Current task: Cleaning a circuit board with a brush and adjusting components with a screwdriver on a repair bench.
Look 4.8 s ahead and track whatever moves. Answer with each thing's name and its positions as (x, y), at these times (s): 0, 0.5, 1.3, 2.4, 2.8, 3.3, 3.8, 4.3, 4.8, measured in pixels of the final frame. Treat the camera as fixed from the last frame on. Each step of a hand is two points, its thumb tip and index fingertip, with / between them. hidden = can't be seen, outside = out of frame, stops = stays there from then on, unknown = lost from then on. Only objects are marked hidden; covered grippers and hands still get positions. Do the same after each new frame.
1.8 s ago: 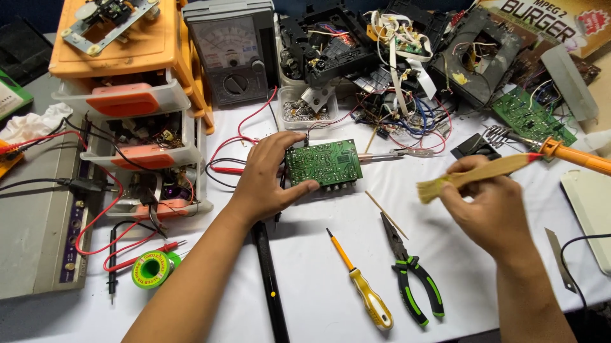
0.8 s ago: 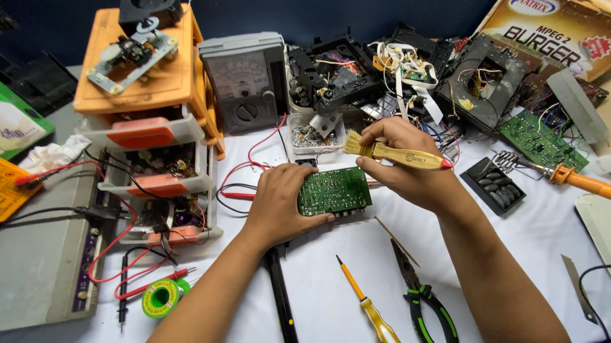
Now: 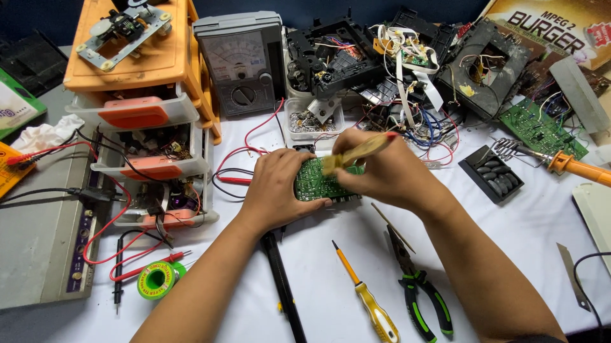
wooden paintbrush with red tip: (358, 152) (358, 148) (341, 157) (346, 150) (339, 155) (345, 149) (342, 152) (348, 146) (351, 148)
right hand: (335, 175)/(333, 157) (338, 163)/(339, 148) (327, 153)/(327, 145) (333, 151)/(326, 143) (326, 156)/(322, 146) (331, 148)/(328, 139) (333, 152)/(333, 144) (335, 151)/(335, 143) (343, 157)/(342, 144)

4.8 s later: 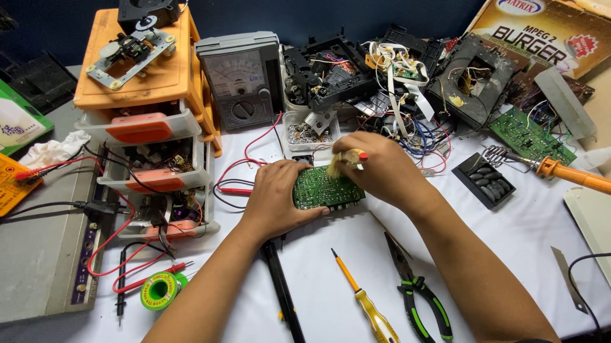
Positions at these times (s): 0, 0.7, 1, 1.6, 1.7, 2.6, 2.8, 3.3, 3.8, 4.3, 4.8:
wooden paintbrush with red tip: (347, 158) (368, 146) (352, 155) (362, 143) (373, 140) (362, 148) (358, 160) (354, 159) (350, 157) (347, 161) (346, 156)
right hand: (340, 166)/(338, 154) (344, 165)/(344, 155) (339, 168)/(342, 158) (350, 154)/(349, 147) (347, 156)/(348, 148) (348, 156)/(344, 148) (329, 188)/(326, 176) (328, 175)/(329, 167) (326, 176)/(328, 167) (321, 181)/(322, 170) (323, 168)/(322, 158)

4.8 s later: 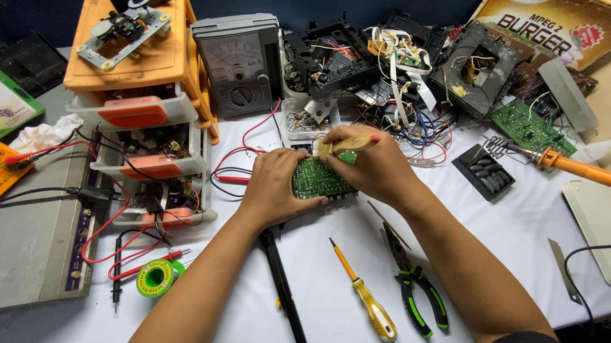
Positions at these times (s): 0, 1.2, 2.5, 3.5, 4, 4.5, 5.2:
wooden paintbrush with red tip: (347, 145) (331, 148) (336, 158) (346, 150) (345, 155) (345, 154) (339, 143)
right hand: (323, 157)/(322, 146) (318, 166)/(316, 157) (320, 187)/(319, 174) (326, 184)/(322, 174) (332, 184)/(331, 172) (333, 184)/(331, 171) (325, 155)/(330, 150)

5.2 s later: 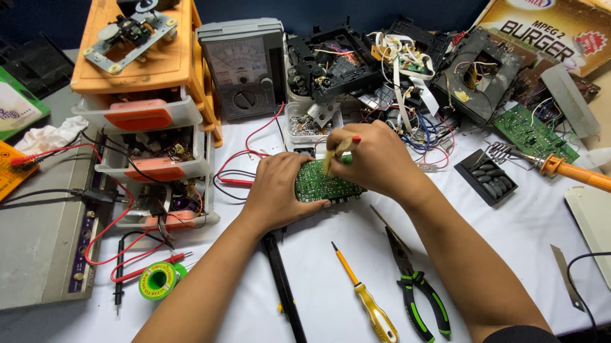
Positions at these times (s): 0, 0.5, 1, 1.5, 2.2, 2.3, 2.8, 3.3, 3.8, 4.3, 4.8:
wooden paintbrush with red tip: (342, 148) (346, 143) (350, 145) (347, 149) (355, 141) (362, 140) (356, 139) (354, 137) (349, 147) (343, 158) (336, 158)
right hand: (328, 159)/(333, 154) (335, 159)/(338, 152) (338, 155)/(339, 149) (337, 168)/(338, 158) (345, 149)/(347, 144) (345, 157)/(347, 151) (337, 150)/(347, 151) (334, 152)/(342, 149) (328, 170)/(329, 163) (321, 189)/(321, 179) (322, 181)/(328, 171)

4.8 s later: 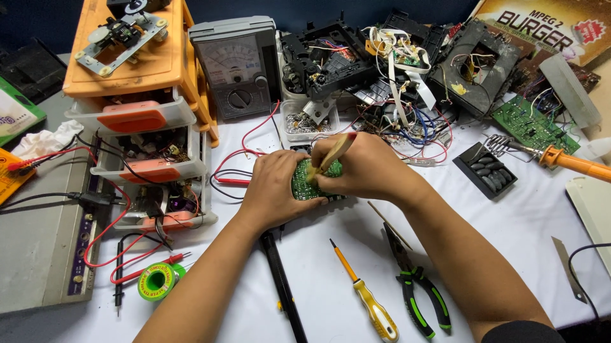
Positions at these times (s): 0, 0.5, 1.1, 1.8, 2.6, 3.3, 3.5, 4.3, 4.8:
wooden paintbrush with red tip: (331, 155) (326, 158) (338, 141) (333, 160) (339, 148) (346, 149) (336, 147) (338, 162) (341, 153)
right hand: (318, 179)/(323, 169) (315, 170)/(320, 166) (331, 148)/(334, 145) (313, 185)/(319, 174) (327, 163)/(333, 160) (328, 173)/(330, 164) (329, 154)/(334, 151) (327, 189)/(328, 177) (326, 180)/(328, 173)

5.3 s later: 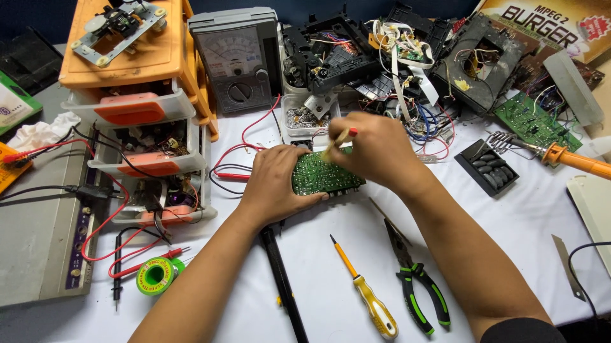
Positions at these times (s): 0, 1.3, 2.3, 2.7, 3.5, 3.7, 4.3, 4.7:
wooden paintbrush with red tip: (340, 140) (347, 136) (343, 146) (400, 109) (433, 204) (432, 203) (425, 213) (425, 213)
right hand: (331, 146)/(337, 145) (337, 147)/(345, 145) (322, 173)/(320, 168) (357, 107)/(357, 92) (440, 213)/(438, 199) (440, 212)/(440, 196) (416, 238)/(400, 224) (376, 251)/(357, 248)

